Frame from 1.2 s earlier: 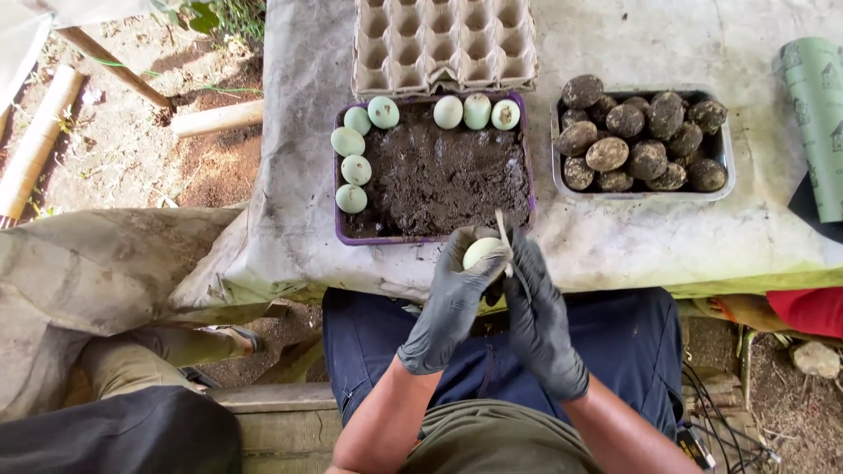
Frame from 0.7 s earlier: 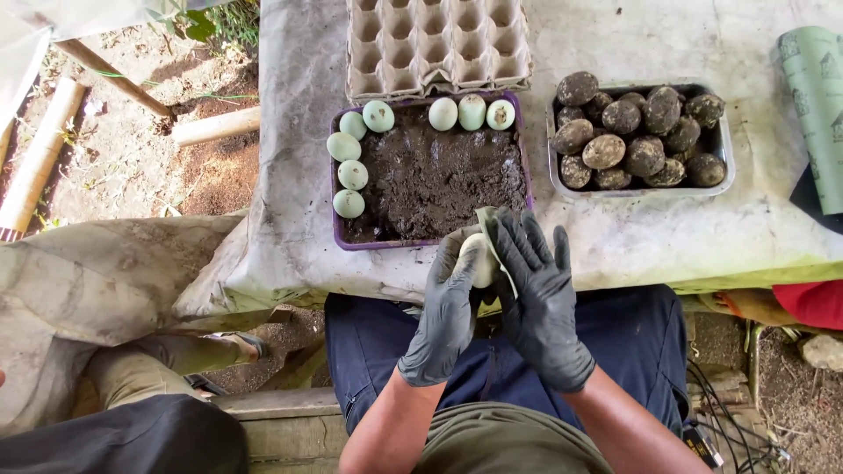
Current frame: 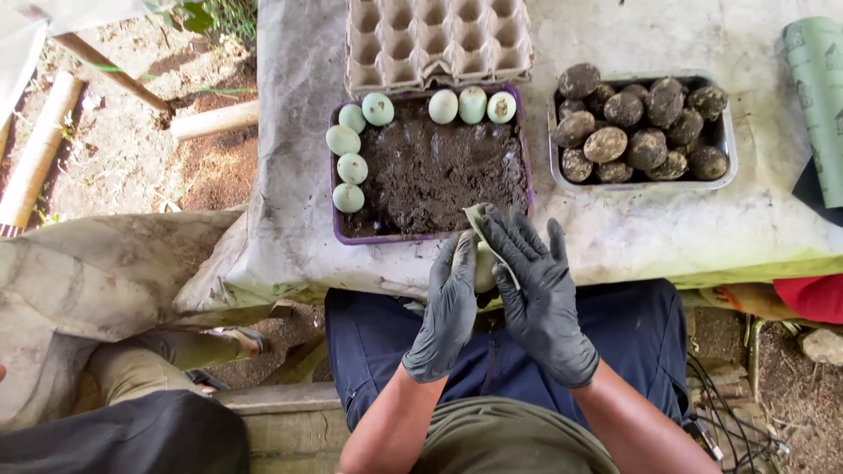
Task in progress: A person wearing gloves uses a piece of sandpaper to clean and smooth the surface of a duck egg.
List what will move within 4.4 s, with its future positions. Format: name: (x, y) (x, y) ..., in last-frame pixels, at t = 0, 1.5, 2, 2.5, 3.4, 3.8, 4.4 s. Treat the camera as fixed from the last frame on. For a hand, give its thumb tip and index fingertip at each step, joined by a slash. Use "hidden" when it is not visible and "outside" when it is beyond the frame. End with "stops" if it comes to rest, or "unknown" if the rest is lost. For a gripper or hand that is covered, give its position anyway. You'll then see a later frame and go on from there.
pale green duck egg: (481, 267) (461, 255) hidden hidden (473, 266) (470, 267) (465, 269)
small folded piece of sandpaper: (487, 241) (473, 265) (465, 259) (482, 260) (497, 277) (481, 294) (483, 279)
left hand: (470, 235)/(482, 224) (439, 218)/(482, 233) (463, 229)/(491, 227) (472, 242)/(480, 224) (470, 228)/(473, 224) (460, 238)/(464, 238) (468, 215)/(457, 218)
right hand: (494, 268)/(477, 224) (493, 301)/(476, 251) (478, 300)/(466, 262) (485, 282)/(479, 242) (493, 288)/(488, 259) (481, 305)/(466, 275) (483, 301)/(473, 256)

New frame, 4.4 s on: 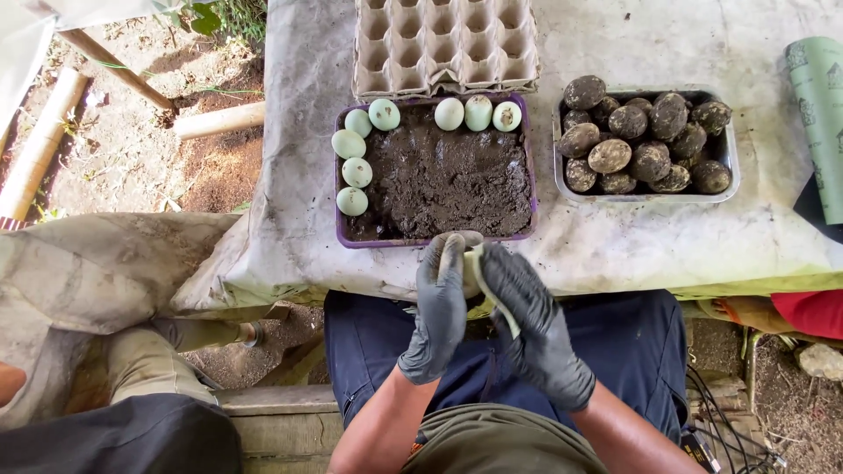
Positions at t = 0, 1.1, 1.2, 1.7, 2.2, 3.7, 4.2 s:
pale green duck egg: (469, 275) (477, 288) (482, 292) hidden hidden hidden (479, 285)
small folded piece of sandpaper: (487, 286) (490, 289) (499, 280) (482, 306) (476, 300) (474, 302) (493, 275)
left hand: (474, 221)/(462, 223) (463, 260)/(466, 248) (475, 256)/(471, 247) (469, 257)/(467, 245) (474, 240)/(479, 235) (484, 254)/(485, 252) (464, 251)/(482, 257)
right hand: (487, 308)/(478, 263) (489, 312)/(473, 260) (497, 304)/(481, 254) (482, 330)/(464, 282) (480, 325)/(460, 281) (482, 334)/(459, 291) (495, 300)/(482, 249)

